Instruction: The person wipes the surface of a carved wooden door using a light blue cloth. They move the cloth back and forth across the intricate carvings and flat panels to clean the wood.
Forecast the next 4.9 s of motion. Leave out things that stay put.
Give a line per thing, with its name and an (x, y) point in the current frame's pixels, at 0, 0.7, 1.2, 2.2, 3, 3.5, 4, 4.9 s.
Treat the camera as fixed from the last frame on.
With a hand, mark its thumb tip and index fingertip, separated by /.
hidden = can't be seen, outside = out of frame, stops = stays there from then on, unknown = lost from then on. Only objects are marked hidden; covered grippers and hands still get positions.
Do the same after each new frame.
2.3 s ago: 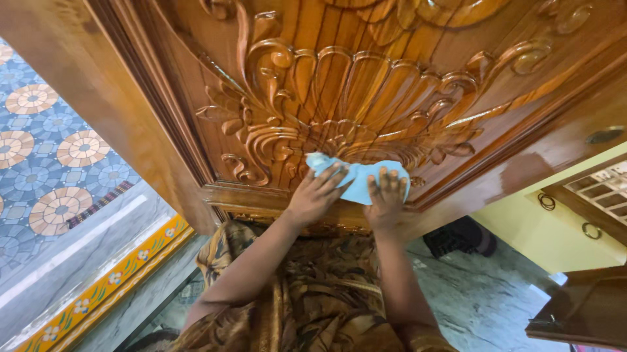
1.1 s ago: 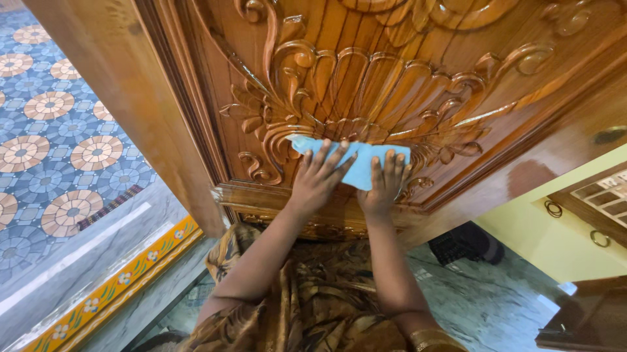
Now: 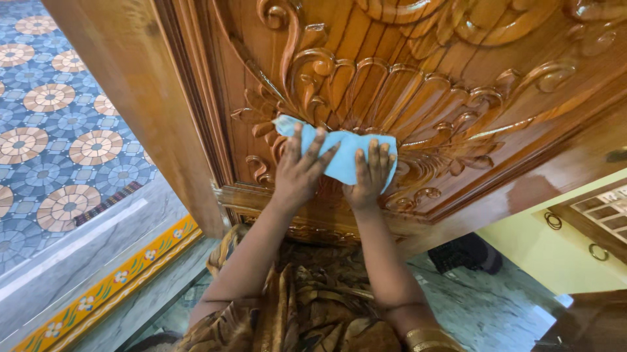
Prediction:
light blue cloth: (341, 154) (308, 172) (304, 137) (349, 159) (402, 149) (446, 176) (434, 156) (356, 161)
left hand: (317, 160)/(335, 142) (287, 180)/(298, 163) (280, 144)/(293, 125) (326, 165)/(341, 150) (376, 155)/(397, 141) (421, 189)/(436, 177) (403, 167)/(422, 152) (332, 164)/(345, 153)
right hand: (344, 172)/(358, 150) (330, 184)/(315, 168) (326, 154)/(314, 129) (370, 168)/(358, 152) (406, 162)/(423, 144) (439, 181)/(469, 173) (428, 167)/(454, 152) (354, 171)/(365, 150)

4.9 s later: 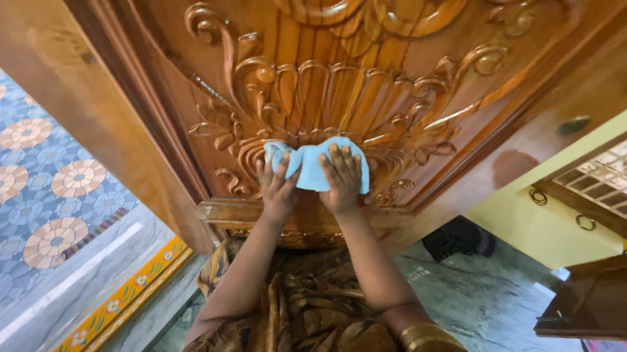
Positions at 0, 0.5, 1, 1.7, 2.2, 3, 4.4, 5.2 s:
light blue cloth: (315, 165) (316, 156) (291, 179) (255, 168) (310, 166) (264, 178) (316, 167) (333, 175)
left hand: (293, 171)/(303, 159) (289, 164)/(304, 142) (277, 187)/(278, 172) (248, 176)/(236, 162) (295, 174)/(305, 156) (249, 181)/(247, 167) (314, 186)/(313, 154) (322, 196)/(305, 181)
right hand: (316, 176)/(323, 154) (316, 165)/(332, 143) (307, 187)/(296, 172) (258, 175)/(250, 157) (317, 182)/(333, 157) (286, 186)/(270, 171) (323, 179)/(337, 158) (333, 180)/(352, 160)

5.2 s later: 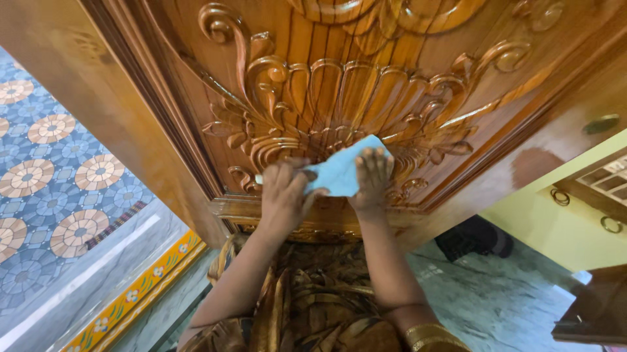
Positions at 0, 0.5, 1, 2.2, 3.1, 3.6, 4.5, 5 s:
light blue cloth: (339, 171) (353, 170) (340, 182) (328, 201) (339, 232) (374, 158) (331, 134) (370, 163)
left hand: (327, 193)/(311, 177) (318, 193)/(321, 171) (322, 198)/(326, 173) (324, 200)/(308, 169) (319, 213)/(322, 204) (328, 158)/(328, 141) (283, 237)/(278, 211) (262, 250)/(240, 233)
right hand: (339, 177)/(359, 156) (349, 177)/(380, 155) (347, 193)/(355, 179) (348, 208)/(347, 171) (348, 210)/(345, 193) (321, 173)/(344, 152) (291, 139)/(308, 114) (353, 166)/(371, 149)

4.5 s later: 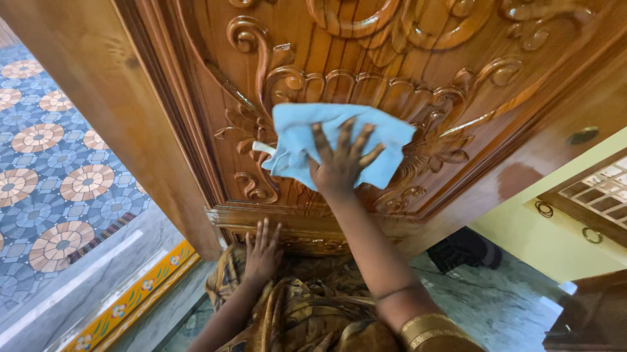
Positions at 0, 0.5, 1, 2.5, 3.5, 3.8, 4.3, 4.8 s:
light blue cloth: (338, 144) (371, 173) (295, 178) (256, 131) (351, 169) (400, 170) (389, 181) (416, 151)
left hand: (282, 247)/(278, 221) (259, 262)/(237, 244) (254, 256)/(238, 243) (252, 254)/(237, 244) (247, 256)/(237, 245) (249, 256)/(237, 243) (257, 253)/(239, 244) (258, 253)/(240, 244)
right hand: (298, 149)/(317, 124) (355, 176)/(373, 160) (291, 186)/(283, 169) (242, 144)/(223, 122) (324, 170)/(336, 151) (371, 173)/(396, 152) (370, 183)/(383, 163) (388, 157)/(413, 130)

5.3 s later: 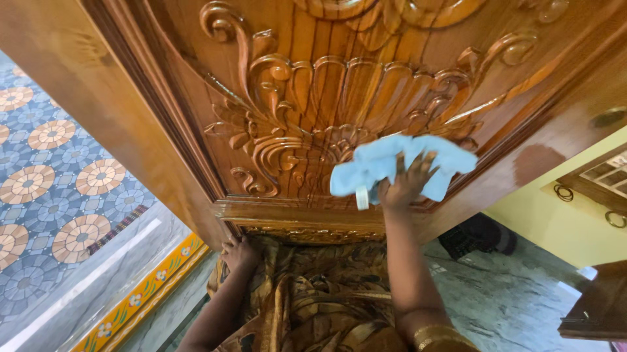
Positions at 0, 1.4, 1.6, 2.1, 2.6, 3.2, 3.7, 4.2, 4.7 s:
light blue cloth: (404, 167) (341, 178) (359, 152) (311, 171) (270, 148) (286, 145) (288, 174) (239, 149) (354, 162)
right hand: (383, 177)/(399, 154) (329, 185)/(331, 165) (336, 155)/(352, 134) (304, 174)/(300, 159) (264, 156)/(249, 137) (271, 149)/(272, 127) (288, 181)/(271, 163) (245, 162)/(215, 138) (336, 162)/(344, 144)

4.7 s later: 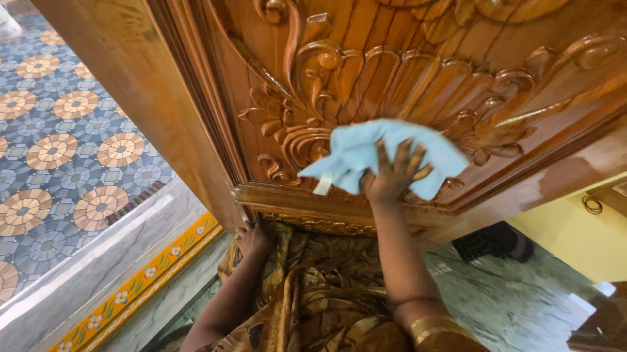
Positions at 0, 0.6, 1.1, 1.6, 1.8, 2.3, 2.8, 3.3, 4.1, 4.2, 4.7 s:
light blue cloth: (388, 156) (384, 167) (393, 154) (467, 158) (435, 156) (487, 158) (431, 174) (408, 144) (353, 149) (353, 162) (357, 137)
right hand: (368, 155)/(380, 137) (371, 174)/(380, 155) (378, 162)/(392, 140) (445, 155)/(472, 136) (413, 173)/(434, 143) (466, 167)/(494, 140) (420, 181)/(433, 160) (393, 147)/(418, 126) (334, 159)/(347, 134) (336, 169)/(344, 150) (336, 145)/(355, 117)

